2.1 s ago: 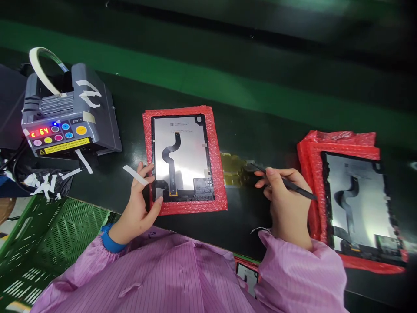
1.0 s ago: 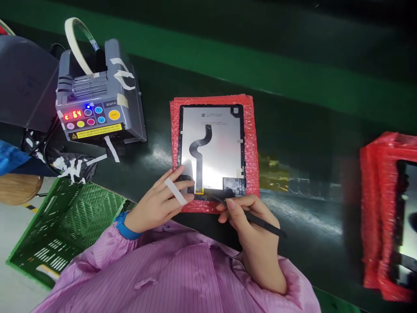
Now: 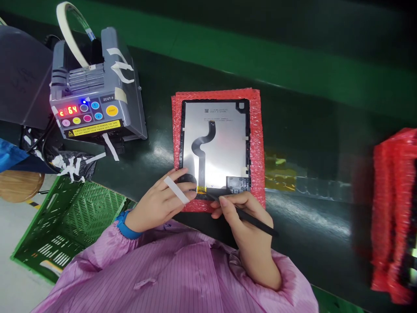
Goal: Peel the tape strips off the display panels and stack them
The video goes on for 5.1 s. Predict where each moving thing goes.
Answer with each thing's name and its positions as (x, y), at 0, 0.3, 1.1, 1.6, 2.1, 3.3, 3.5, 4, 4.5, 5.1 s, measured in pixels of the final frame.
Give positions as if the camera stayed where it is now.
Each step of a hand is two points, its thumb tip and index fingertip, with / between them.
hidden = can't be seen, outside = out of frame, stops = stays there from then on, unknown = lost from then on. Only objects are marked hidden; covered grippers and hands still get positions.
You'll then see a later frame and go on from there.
black tweezers: (242, 215) (242, 215) (285, 226) (280, 198) (224, 148) outside outside outside outside (333, 179)
display panel with flex cable: outside outside outside outside outside outside outside outside (215, 138) (218, 146)
red bubble wrap sleeve: (401, 213) (401, 213) (401, 213) (401, 213) (401, 213) (401, 213) (401, 213) outside (217, 145) (216, 149)
white tape strip: (177, 190) (177, 189) (206, 196) (232, 197) (195, 151) (200, 144) (200, 144) (200, 144) hidden hidden
left hand: (186, 202)/(199, 196) (187, 202)/(199, 196) (191, 204)/(211, 203) (199, 233)/(228, 250) (187, 179)/(191, 181) (277, 271)/(289, 296) (320, 283)/(328, 299) outside (205, 180)/(197, 167) (176, 173)/(171, 164)
right hand: (219, 198)/(223, 207) (218, 197)/(221, 207) (266, 203)/(260, 200) (227, 193)/(261, 200) (189, 151)/(216, 151) (392, 296)/outside (416, 298)/outside (404, 303)/outside (391, 281)/outside (304, 159)/(304, 164)

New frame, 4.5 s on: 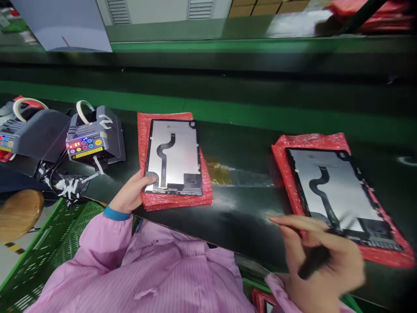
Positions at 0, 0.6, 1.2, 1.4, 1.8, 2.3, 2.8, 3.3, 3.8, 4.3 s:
black tweezers: (323, 250) (246, 173) (248, 179) (216, 201) (190, 203) (189, 204) (189, 204) (228, 225) (244, 233) (372, 294)
white tape strip: (98, 164) (98, 164) (98, 164) (98, 164) (98, 164) (98, 164) (98, 164) (98, 164) (100, 161) (197, 188)
small yellow tape piece: hidden hidden (212, 163) (181, 181) (161, 186) stops
left hand: (161, 179)/(159, 174) (148, 182)/(148, 179) (147, 182)/(142, 170) (144, 184)/(143, 171) (153, 193)/(155, 180) (157, 197)/(161, 184) (160, 198)/(166, 195) (136, 186)/(140, 179) (102, 167)/(103, 177) (181, 208)/(187, 204)
right hand: (276, 229)/(301, 250) (227, 163)/(234, 167) (232, 165)/(238, 177) (203, 187)/(205, 198) (179, 191)/(182, 201) (179, 193)/(180, 202) (179, 193)/(182, 202) (219, 209)/(218, 210) (235, 219)/(229, 222) (336, 258)/(351, 279)

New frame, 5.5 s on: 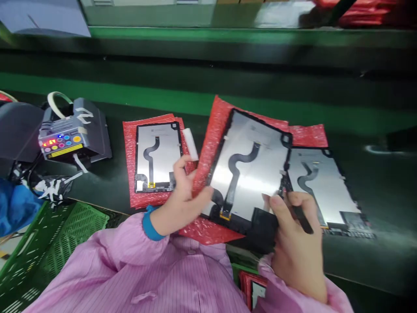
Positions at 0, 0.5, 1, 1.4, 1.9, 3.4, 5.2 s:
black tweezers: (296, 209) (213, 163) (232, 174) (245, 182) (243, 178) (180, 202) (181, 203)
display panel with flex cable: (248, 176) (172, 150) (153, 158) (155, 157) stops
red bubble wrap sleeve: (225, 174) (162, 164) (159, 160) stops
white tape strip: (190, 144) (121, 136) (111, 154) (128, 155) (127, 157) (131, 194) (148, 200)
small yellow tape piece: hidden hidden hidden hidden (208, 169) (148, 185) (150, 186)
left hand: (214, 188)/(197, 163) (133, 163)/(121, 146) (123, 177)/(113, 161) (144, 180)/(132, 160) (148, 181)/(134, 163) (146, 198)/(131, 179) (147, 198)/(147, 198)
right hand: (269, 199)/(284, 208) (192, 157)/(209, 162) unknown

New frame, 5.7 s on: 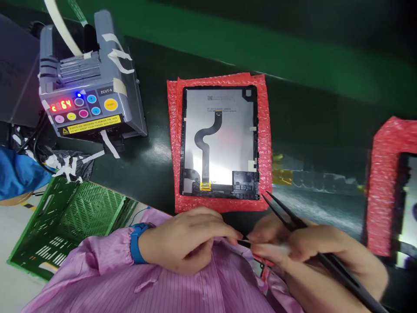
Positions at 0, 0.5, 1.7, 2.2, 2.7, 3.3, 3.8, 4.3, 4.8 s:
black tweezers: (316, 250) (276, 158) (262, 89) (333, 195) (389, 279) outside outside outside (387, 175)
display panel with flex cable: (409, 209) (409, 209) (409, 209) (409, 209) (409, 209) outside outside outside (270, 129)
red bubble wrap sleeve: (392, 184) (392, 184) (392, 184) (392, 184) (392, 184) (371, 179) (340, 169) (290, 153) (206, 154)
white tape strip: (264, 247) (228, 157) (191, 159) (195, 136) (195, 136) (195, 136) (195, 136) hidden hidden
left hand: (210, 240)/(246, 247) (199, 187)/(206, 180) (188, 175)/(198, 164) (281, 286)/(289, 296) (302, 288)/(317, 306) outside/(400, 230) unknown
right hand: (257, 243)/(293, 261) (228, 162)/(256, 162) (245, 93)/(271, 95) unknown

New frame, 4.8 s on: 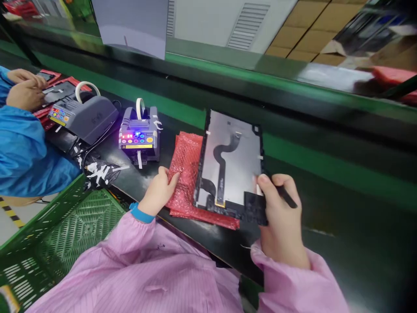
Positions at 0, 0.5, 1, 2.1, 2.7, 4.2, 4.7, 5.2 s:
black tweezers: (283, 193) (256, 185) (295, 231) (233, 226) (220, 214) hidden (211, 164) (205, 160)
display panel with flex cable: (231, 165) (202, 170) stops
white tape strip: (139, 159) (139, 159) (141, 161) (164, 193) (165, 195) (214, 242) (196, 170) (190, 166)
small yellow tape piece: hidden hidden (252, 206) (203, 203) (194, 198) stops
left hand: (175, 175)/(169, 177) (160, 174)/(158, 175) (141, 169)/(146, 179) (187, 207)/(189, 183) (187, 207)/(192, 185) (201, 244)/(212, 250) (195, 223)/(205, 223) (188, 183)/(190, 179)
right hand: (259, 179)/(274, 190) (242, 176)/(257, 182) (279, 217)/(278, 220) (222, 214)/(221, 222) (210, 206)/(212, 214) unknown

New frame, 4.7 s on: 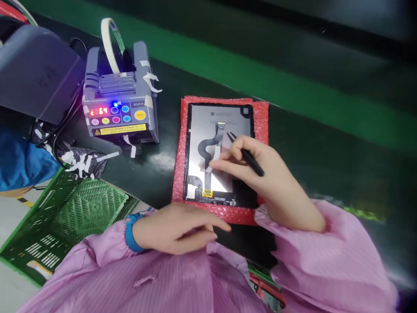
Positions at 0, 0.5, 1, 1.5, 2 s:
black tweezers: (246, 156) (231, 144) (302, 113) (318, 145) hidden
display panel with flex cable: (220, 152) (220, 152) (220, 152) (220, 155) (248, 94)
red bubble wrap sleeve: (221, 159) (221, 159) (221, 159) (223, 166) (249, 109)
white tape strip: (214, 160) (202, 149) (198, 148) (196, 145) (220, 92)
small yellow tape piece: (208, 194) (208, 194) (208, 194) (204, 190) (240, 131)
left hand: (215, 237)/(228, 235) (199, 174)/(200, 164) (185, 172)/(187, 152) (192, 167)/(181, 138) (216, 115)/(204, 94)
right hand: (212, 165)/(246, 165) (197, 152)/(228, 149) (279, 111)/(293, 113) (251, 132)/(246, 145) (261, 78)/(254, 86)

